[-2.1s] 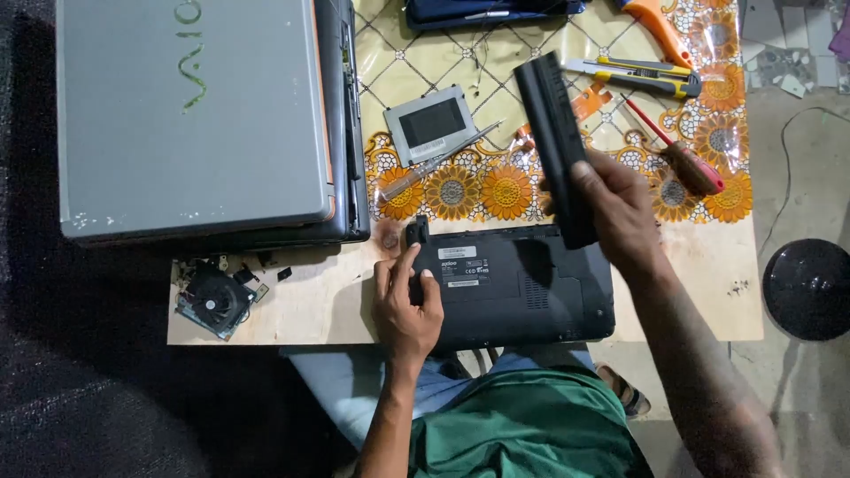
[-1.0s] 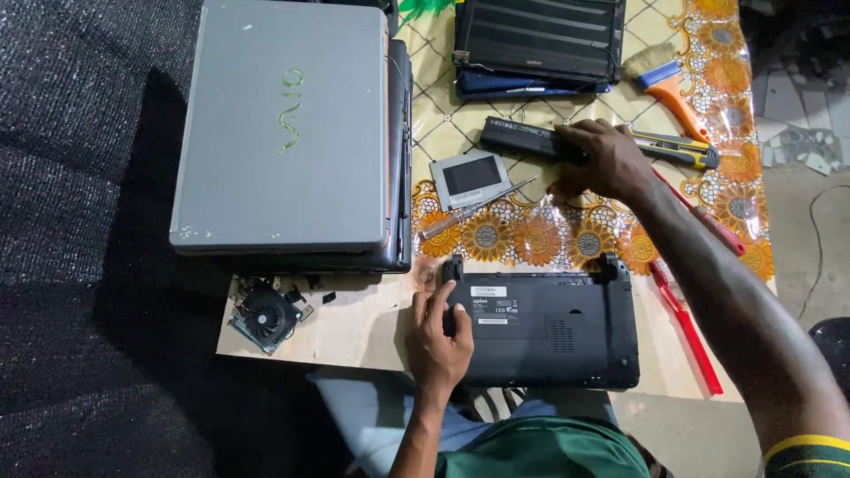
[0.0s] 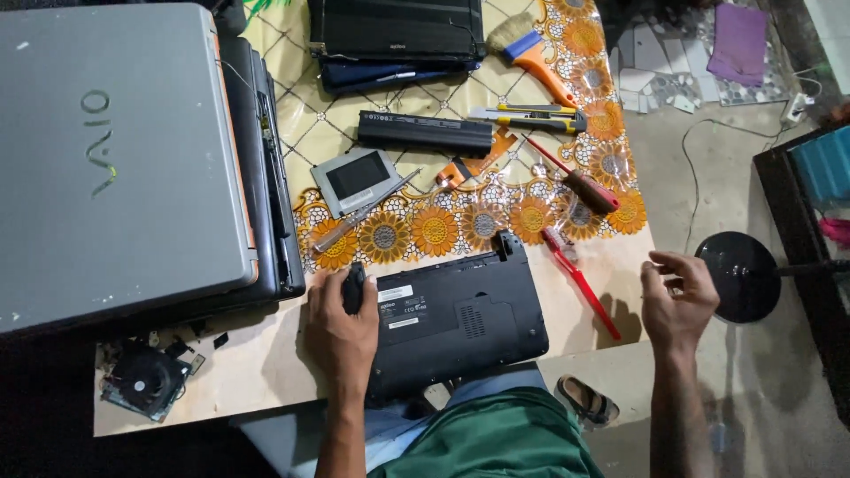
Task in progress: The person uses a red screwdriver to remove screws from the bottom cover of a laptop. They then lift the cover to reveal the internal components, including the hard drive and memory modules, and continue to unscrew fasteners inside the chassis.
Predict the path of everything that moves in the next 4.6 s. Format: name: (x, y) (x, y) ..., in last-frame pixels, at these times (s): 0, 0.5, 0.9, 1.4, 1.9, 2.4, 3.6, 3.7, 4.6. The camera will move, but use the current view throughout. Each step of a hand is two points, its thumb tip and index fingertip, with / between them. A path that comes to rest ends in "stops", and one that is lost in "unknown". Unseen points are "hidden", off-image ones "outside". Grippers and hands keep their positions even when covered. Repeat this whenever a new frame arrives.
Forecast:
red screwdriver with tan grip: (578, 182) (573, 182) (608, 179) (549, 281) (552, 284) (544, 288) (535, 298) (535, 293) (547, 340)
left hand: (371, 282)/(347, 277) (366, 282)/(348, 272) (360, 282)/(356, 272) (363, 281)/(358, 261) (371, 277)/(359, 262) (376, 286)/(356, 267) (365, 290)/(348, 277) (365, 285)/(353, 274) (366, 265)/(354, 255)
right hand: (652, 263)/(652, 254) (597, 212)/(600, 179) (625, 208)/(641, 188) (607, 318)/(601, 302) (605, 315)/(586, 307) (604, 311)/(586, 306) (608, 310)/(594, 305) (610, 306)/(597, 302) (617, 400)/(638, 363)

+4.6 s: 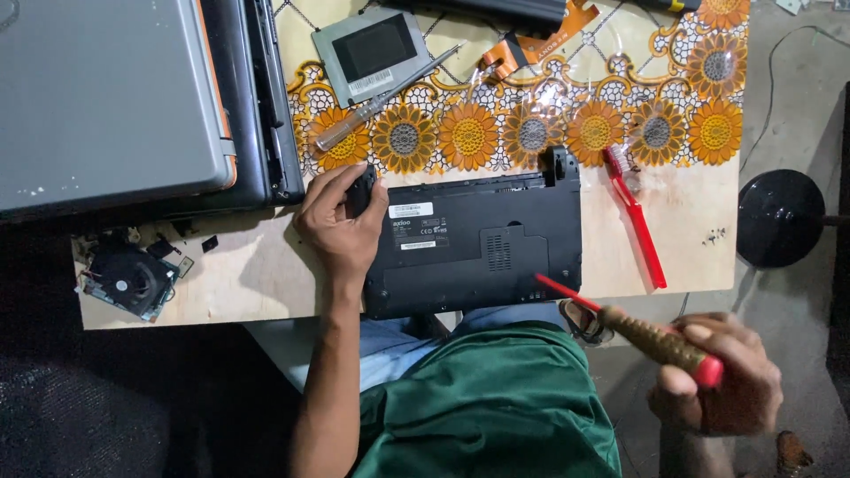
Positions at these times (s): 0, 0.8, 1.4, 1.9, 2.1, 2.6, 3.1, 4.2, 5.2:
red screwdriver with tan grip: (630, 329) (585, 260) (544, 243) (545, 239) (546, 242) (544, 238) (551, 264) (565, 228) (585, 230)
left hand: (378, 179)/(364, 164) (378, 181)/(360, 165) (379, 180)/(360, 164) (379, 180)/(363, 165) (380, 180)/(362, 165) (380, 189)/(363, 169) (515, 266)/(541, 234) (518, 235)/(534, 220) (524, 238)/(540, 222)
right hand: (668, 378)/(701, 336) (618, 282)/(654, 255) (569, 259)/(566, 235) (548, 254)/(569, 235) (572, 263)/(559, 272) (579, 274)/(565, 271) (600, 285)/(597, 287) (589, 258)/(557, 237) (568, 245)/(584, 173)

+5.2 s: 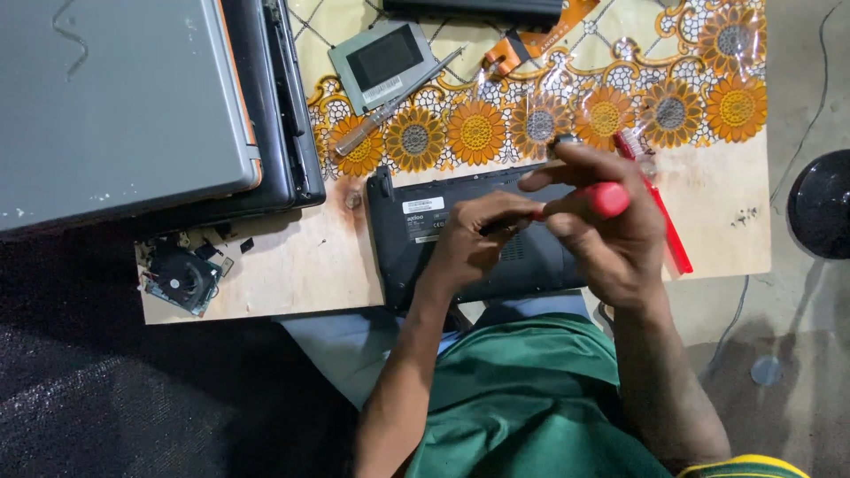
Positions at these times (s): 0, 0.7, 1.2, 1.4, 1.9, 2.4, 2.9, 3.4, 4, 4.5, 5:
red screwdriver with tan grip: (574, 206) (542, 199) (552, 201) (549, 212) (585, 199) (606, 220) (614, 220) (639, 214) (636, 192) (614, 155) (490, 174)
black vented laptop cover panel: (511, 268) (511, 268) (511, 268) (511, 268) (511, 268) (511, 268) (511, 268) (511, 268) (511, 268) (511, 268) (473, 271)
left hand: (530, 224)/(543, 207) (522, 221)/(516, 207) (527, 221)/(524, 194) (528, 226)/(524, 194) (501, 208)/(514, 189) (504, 223)/(513, 210) (502, 225)/(515, 209) (491, 225)/(512, 210) (523, 229)/(520, 210) (485, 196)/(496, 192) (446, 193)/(449, 193)
right hand: (558, 221)/(569, 152) (524, 221)/(522, 203) (520, 228)/(522, 212) (516, 221)/(517, 214) (531, 219)/(525, 200) (526, 219)/(530, 200) (534, 222)/(539, 195) (555, 213)/(568, 183) (555, 211)/(568, 181) (566, 212)/(553, 208) (513, 217)/(517, 221)

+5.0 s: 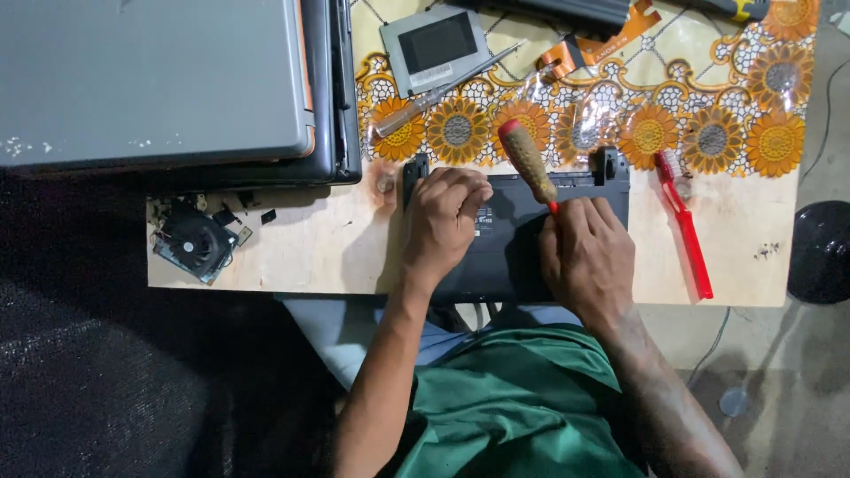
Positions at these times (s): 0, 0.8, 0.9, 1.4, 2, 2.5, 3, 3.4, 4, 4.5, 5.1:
red screwdriver with tan grip: (535, 175) (540, 172) (540, 171) (562, 234) (530, 328) (563, 349) (545, 328) (531, 330) (521, 338) stops
black vented laptop cover panel: (509, 270) (500, 272) (499, 274) (521, 353) (506, 395) (507, 398) (502, 387) (500, 391) (490, 399) (491, 396) (494, 392)
left hand: (491, 188)/(491, 188) (492, 190)/(495, 190) (494, 197)/(496, 192) (496, 320)/(515, 301) (482, 384)/(485, 384) (490, 381)/(496, 377) (496, 375)/(496, 366) (500, 384)/(499, 375) (496, 392)/(485, 384) (494, 390)/(494, 381) (492, 387)/(491, 380)
right hand: (553, 221)/(555, 225) (555, 220)/(560, 220) (551, 225)/(559, 229) (581, 283)/(590, 297) (542, 367)/(532, 375) (546, 406)/(565, 401) (530, 388)/(545, 381) (520, 389)/(533, 382) (516, 394)/(531, 389) (515, 389)/(528, 385) (514, 387)/(529, 383)

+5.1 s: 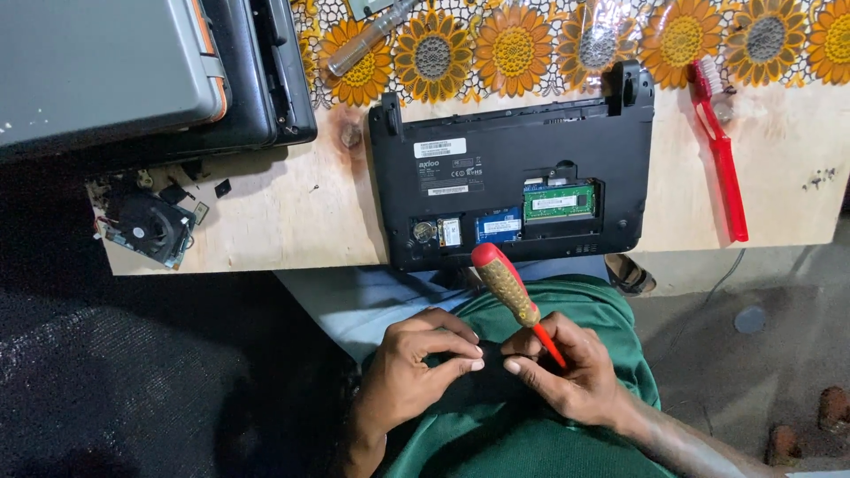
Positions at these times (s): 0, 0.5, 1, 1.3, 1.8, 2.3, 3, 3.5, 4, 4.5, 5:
red screwdriver with tan grip: (518, 303) (509, 314) (516, 303) (514, 299) (535, 295) (604, 221) outside outside outside (649, 236) (600, 240)
black vented laptop cover panel: (483, 382) (478, 388) (477, 386) (477, 380) (481, 358) (477, 309) outside outside stops
left hand: (486, 363)/(485, 357) (482, 368)/(472, 347) (482, 369)/(475, 342) (478, 350)/(483, 344) (463, 327)/(466, 331) (372, 346)/(368, 331) (420, 351)/(431, 339) (421, 333)/(430, 319) (419, 318)/(430, 307) (439, 273)/(375, 214) (420, 270)/(373, 213)
right hand: (511, 363)/(528, 357) (507, 371)/(521, 362) (509, 363)/(529, 357) (509, 360)/(526, 354) (524, 361)/(544, 351) (563, 307)/(590, 295) outside outside outside/(755, 5) (553, 259)/(552, 240) (508, 259)/(511, 246)

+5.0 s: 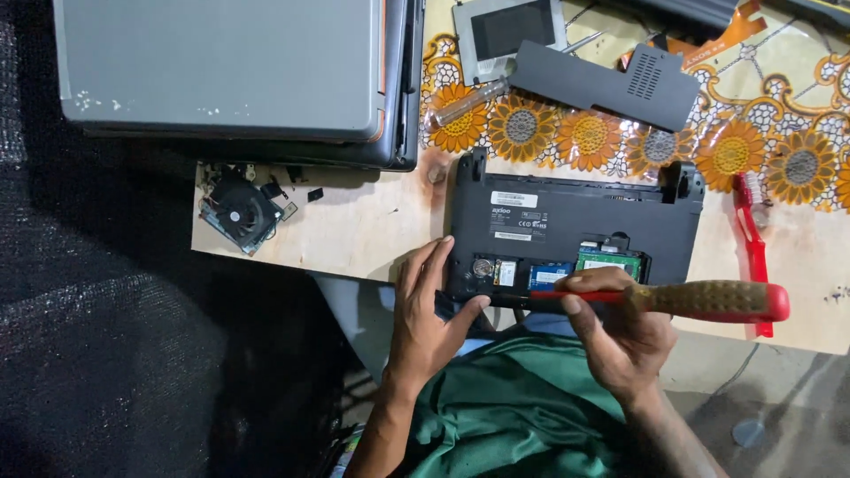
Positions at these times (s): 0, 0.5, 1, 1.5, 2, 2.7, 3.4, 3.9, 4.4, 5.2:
red screwdriver with tan grip: (657, 299) (714, 307) (663, 389) (627, 389) (693, 399) (718, 391) (737, 368) (713, 416) (726, 361) (693, 363)
left hand: (484, 297)/(448, 240) (488, 307)/(449, 239) (498, 309)/(449, 236) (473, 304)/(449, 242) (472, 301)/(450, 242) (601, 334)/(605, 295) (677, 373)/(739, 361) (731, 443)/(776, 424) (772, 411)/(747, 360) (572, 314)/(592, 278)
right hand: (570, 301)/(575, 291) (623, 297)/(627, 291) (592, 347)/(596, 340) (557, 351)/(562, 338) (617, 351)/(618, 347) (644, 344)/(649, 337) (655, 364)/(661, 353) (678, 385)/(679, 356) (728, 438)/(786, 380) (712, 427)/(741, 382)

